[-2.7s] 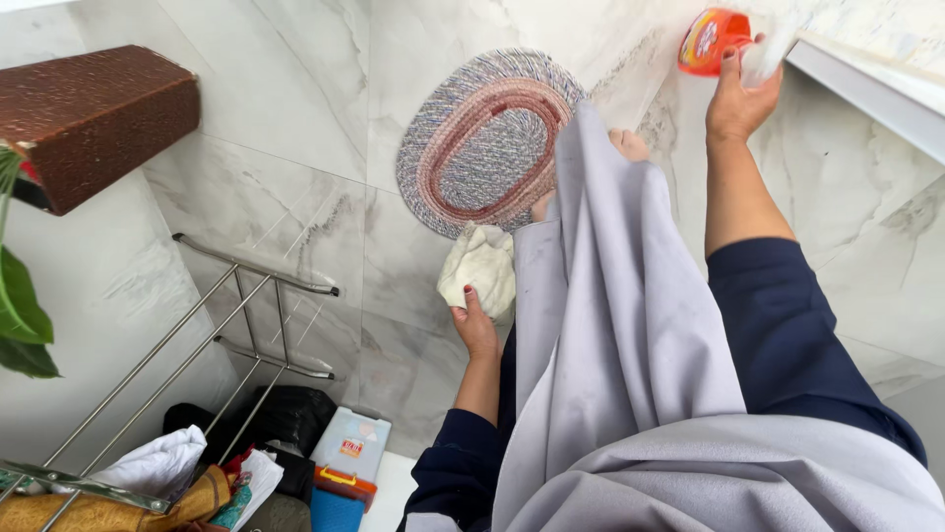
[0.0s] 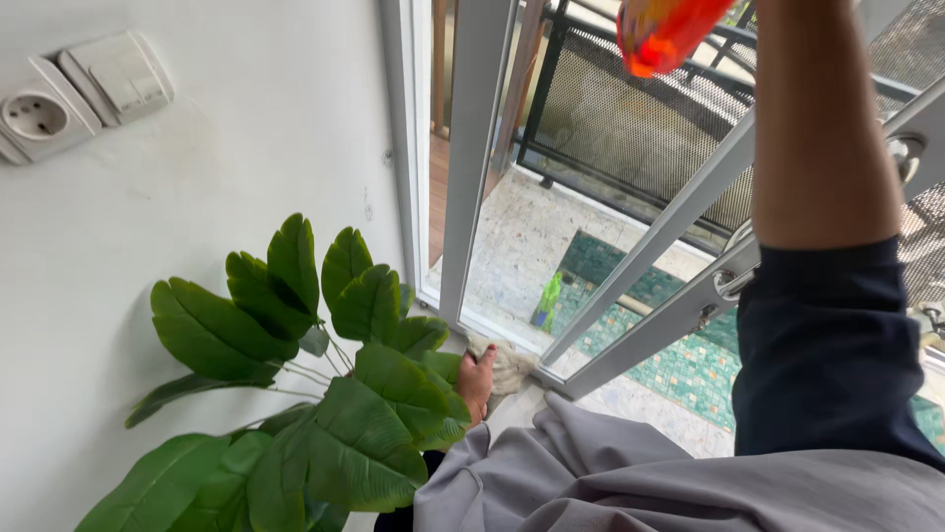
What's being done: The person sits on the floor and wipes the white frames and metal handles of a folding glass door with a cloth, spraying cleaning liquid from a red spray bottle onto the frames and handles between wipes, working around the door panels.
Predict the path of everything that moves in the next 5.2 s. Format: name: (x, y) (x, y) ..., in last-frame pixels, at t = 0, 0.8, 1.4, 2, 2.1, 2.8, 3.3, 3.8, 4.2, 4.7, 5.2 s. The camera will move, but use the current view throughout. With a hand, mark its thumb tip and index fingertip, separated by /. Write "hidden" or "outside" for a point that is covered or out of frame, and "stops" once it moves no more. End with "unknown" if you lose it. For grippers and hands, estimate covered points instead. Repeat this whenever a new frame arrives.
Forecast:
red spray bottle: hidden (631, 270) (598, 354) (579, 403) (574, 405) (578, 415) (524, 413) (489, 410) (489, 431) stops
off-white cleaning cloth: (502, 365) (493, 389) (485, 407) (482, 373) (482, 385) (479, 408) (475, 420) (477, 449) (476, 432) (632, 428) (714, 394)
left hand: (491, 345)/(492, 341) (486, 370)/(484, 367) (481, 389)/(482, 387) (478, 367)/(473, 366) (478, 373)/(474, 374) (476, 401)/(472, 404) (472, 427)/(466, 429) (474, 450)/(467, 452) (478, 430)/(468, 432) (637, 419)/(623, 423) (727, 374)/(711, 368)

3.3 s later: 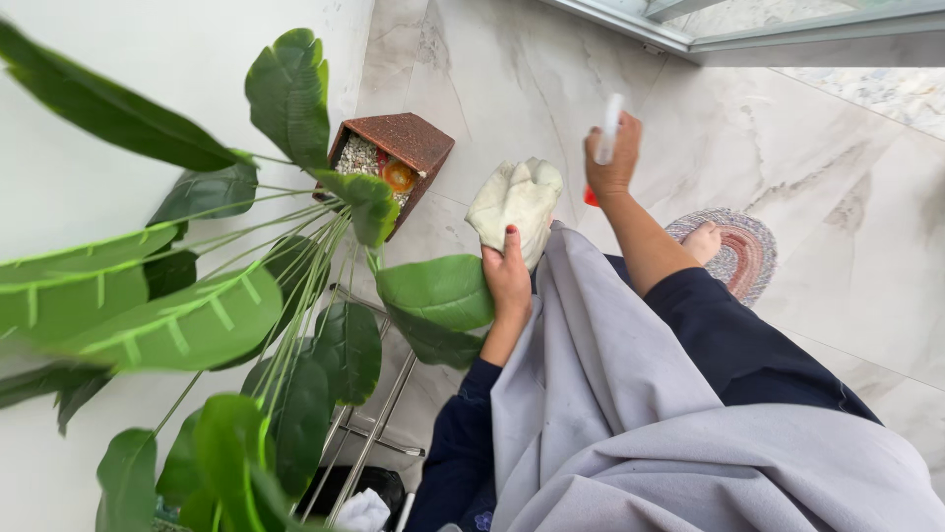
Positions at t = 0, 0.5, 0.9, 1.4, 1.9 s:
red spray bottle: (601, 155) (552, 134) (556, 152) stops
off-white cleaning cloth: (517, 205) (529, 221) (525, 205) (790, 190) outside
left hand: (510, 226)/(507, 214) (523, 230)/(518, 220) (525, 209)/(515, 201) (809, 182)/(777, 175) outside
right hand: (591, 118)/(610, 95) (528, 124)/(542, 83) (563, 180)/(562, 133) (830, 151)/(773, 165) outside

